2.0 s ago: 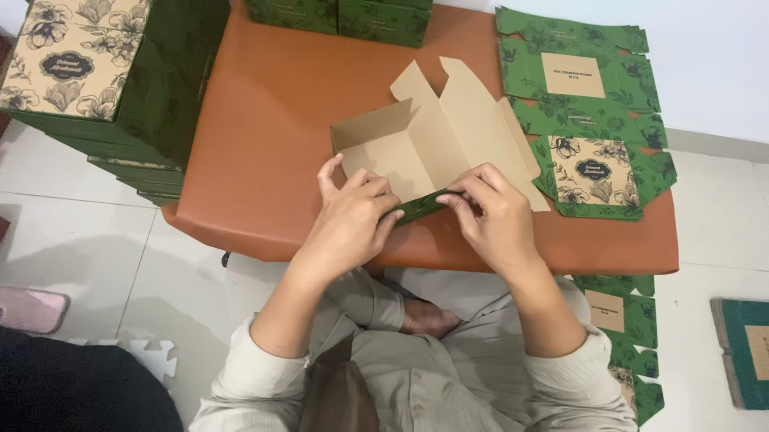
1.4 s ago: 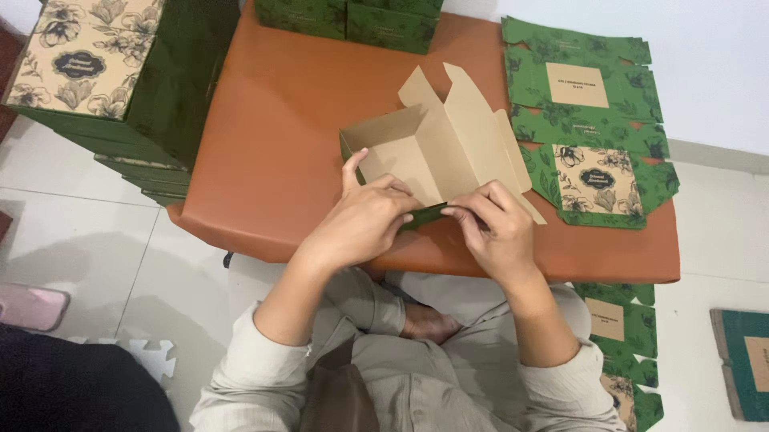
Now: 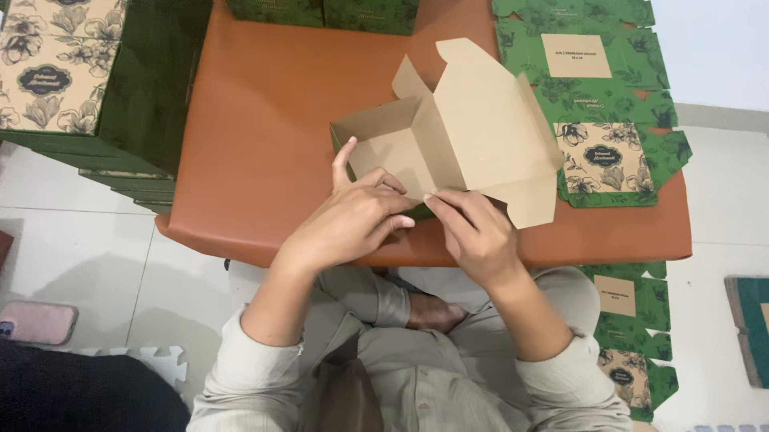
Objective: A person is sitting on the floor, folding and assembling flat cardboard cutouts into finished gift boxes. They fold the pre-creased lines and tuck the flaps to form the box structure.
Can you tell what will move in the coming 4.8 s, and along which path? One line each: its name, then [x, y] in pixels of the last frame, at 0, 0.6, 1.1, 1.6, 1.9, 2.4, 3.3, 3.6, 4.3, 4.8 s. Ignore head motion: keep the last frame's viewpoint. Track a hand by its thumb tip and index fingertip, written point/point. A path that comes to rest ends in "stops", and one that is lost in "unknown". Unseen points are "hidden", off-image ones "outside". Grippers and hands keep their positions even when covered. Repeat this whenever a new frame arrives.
green floral cardboard gift box: [415, 154] [410, 163] [393, 178] [378, 166] [380, 164] [383, 159] [383, 156] [380, 155] [373, 151] [368, 149]
left hand: [412, 225]/[411, 216] [360, 226]/[350, 203] [377, 268]/[395, 245] [344, 240]/[345, 246] [364, 228]/[355, 231] [378, 220]/[363, 217] [372, 213]/[364, 205] [373, 208]/[362, 200] [348, 202]/[352, 203] [358, 225]/[371, 197]
right hand: [441, 202]/[427, 200] [471, 195]/[451, 188] [484, 218]/[468, 186] [410, 235]/[418, 233] [407, 233]/[410, 231] [406, 230]/[412, 229] [407, 224]/[407, 214] [411, 225]/[400, 197] [412, 218]/[396, 201] [422, 220]/[418, 203]

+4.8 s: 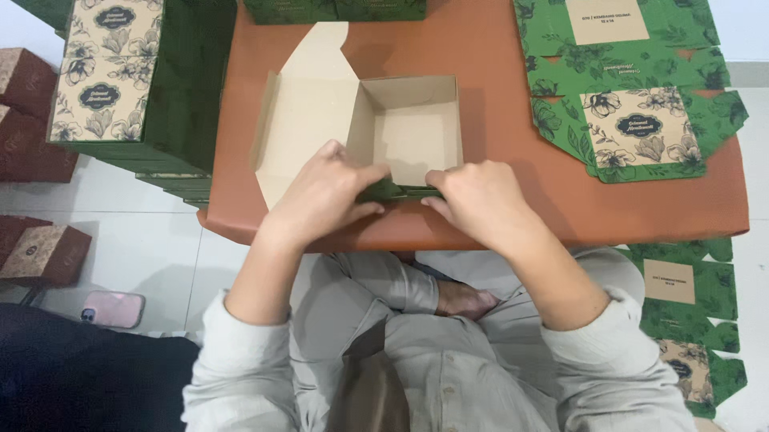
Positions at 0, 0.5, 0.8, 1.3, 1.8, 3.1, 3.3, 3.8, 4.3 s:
left hand: [374, 210]/[385, 181] [376, 200]/[386, 178] [371, 188]/[367, 180] [375, 190]/[363, 182] [386, 183]/[373, 184] [390, 194]/[386, 180] [392, 192]/[392, 183] [379, 191]/[376, 180] [378, 188]/[380, 183]
right hand: [438, 203]/[434, 187] [434, 187]/[450, 202] [428, 191]/[416, 174] [423, 190]/[421, 189] [423, 191]/[420, 189] [431, 188]/[425, 189] [433, 186]/[424, 185] stops

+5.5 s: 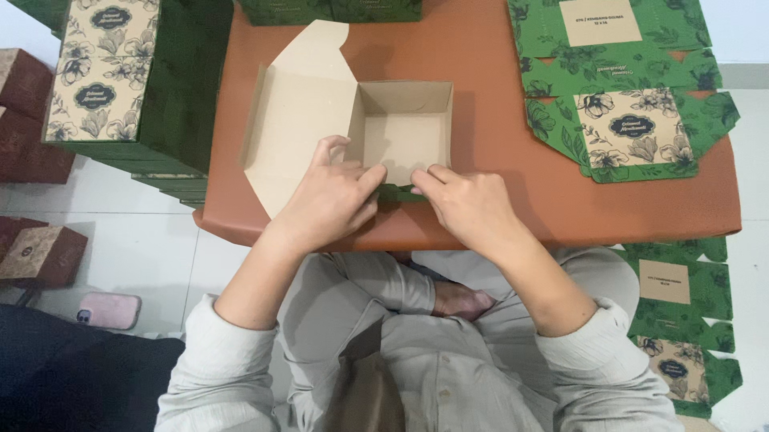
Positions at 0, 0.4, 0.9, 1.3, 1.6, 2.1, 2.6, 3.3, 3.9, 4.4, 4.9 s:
green floral cardboard gift box: [376, 138] [371, 138] [374, 137] [372, 140] [372, 139] [371, 137] [372, 138] [404, 155] [412, 145] [407, 168] [405, 194]
left hand: [369, 198]/[379, 182] [371, 198]/[373, 176] [373, 180]/[373, 178] [375, 179]/[371, 182] [378, 178]/[373, 184] [373, 185]/[372, 186] [373, 190]/[380, 182] [304, 135]/[293, 100] [333, 115]/[304, 59] [366, 152]/[348, 141] [365, 207]/[340, 141]
right hand: [422, 185]/[419, 184] [421, 193]/[422, 179] [426, 188]/[422, 187] [427, 184]/[429, 189] [428, 186]/[423, 187] [415, 188]/[413, 183] [425, 191]/[397, 176] [533, 101]/[538, 84] [478, 93]/[499, 72] [453, 168]/[486, 146] [444, 209]/[488, 152]

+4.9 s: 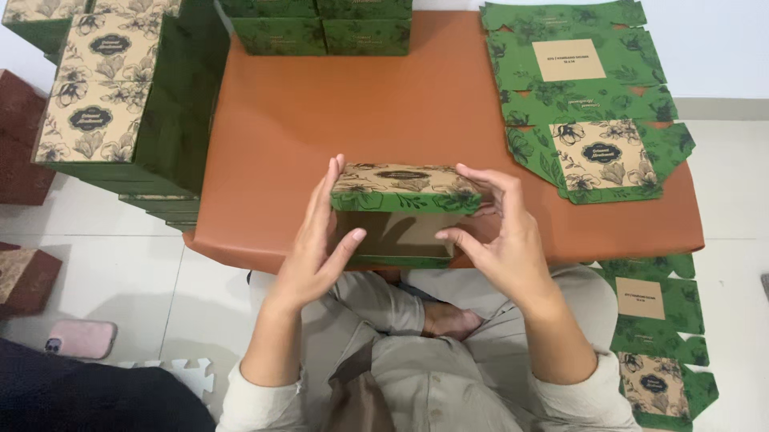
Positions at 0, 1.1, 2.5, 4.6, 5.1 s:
left hand: [361, 228]/[339, 166] [344, 249]/[346, 214] [354, 254]/[351, 243] [342, 196]/[313, 148] [341, 192]/[314, 146]
right hand: [437, 230]/[477, 177] [461, 236]/[448, 209] [450, 243]/[438, 232] unknown

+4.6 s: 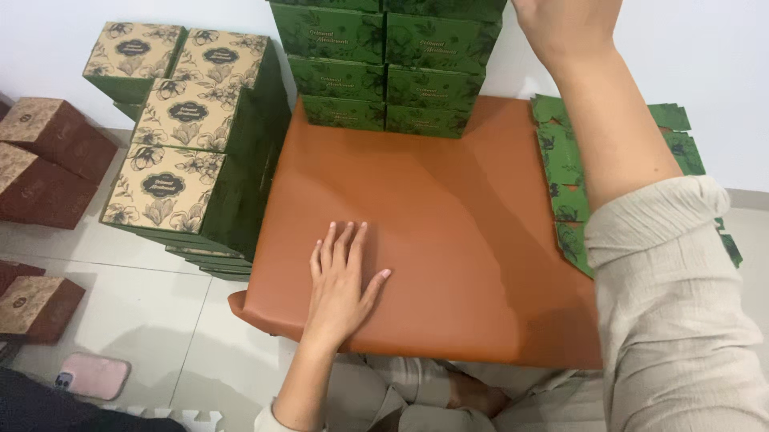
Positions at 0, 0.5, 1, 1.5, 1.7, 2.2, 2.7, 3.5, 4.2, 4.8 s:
flat green floral box cutout: [577, 192] [577, 192] [577, 192] [577, 192] [577, 192] [577, 192] [681, 222] [564, 289] [481, 289] [452, 263]
left hand: [388, 275]/[365, 226] [388, 273]/[365, 224] [388, 271]/[370, 229] [385, 282]/[375, 246] [386, 280]/[376, 244] [386, 277]/[379, 243] [387, 281]/[379, 246] [370, 289]/[362, 281] [403, 354]/[431, 325] [467, 324]/[469, 304]

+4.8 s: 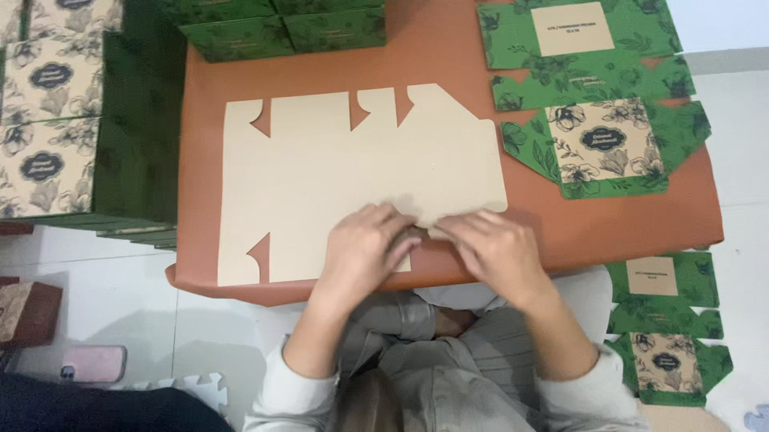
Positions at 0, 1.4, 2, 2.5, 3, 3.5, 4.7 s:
flat green floral box cutout: [358, 182] [355, 181] [355, 189] [364, 191] [362, 185] [356, 206] [355, 205]
left hand: [413, 246]/[413, 225] [414, 216]/[403, 214] [400, 230]/[402, 215] [394, 279]/[389, 239] [388, 264]/[383, 229] [378, 246]/[376, 249] [365, 247]/[352, 239]
right hand: [454, 234]/[437, 229] [467, 214]/[477, 179] [485, 220]/[490, 167] [490, 245]/[465, 242] [406, 273]/[399, 229] [401, 253]/[407, 253] [408, 235]/[417, 184]

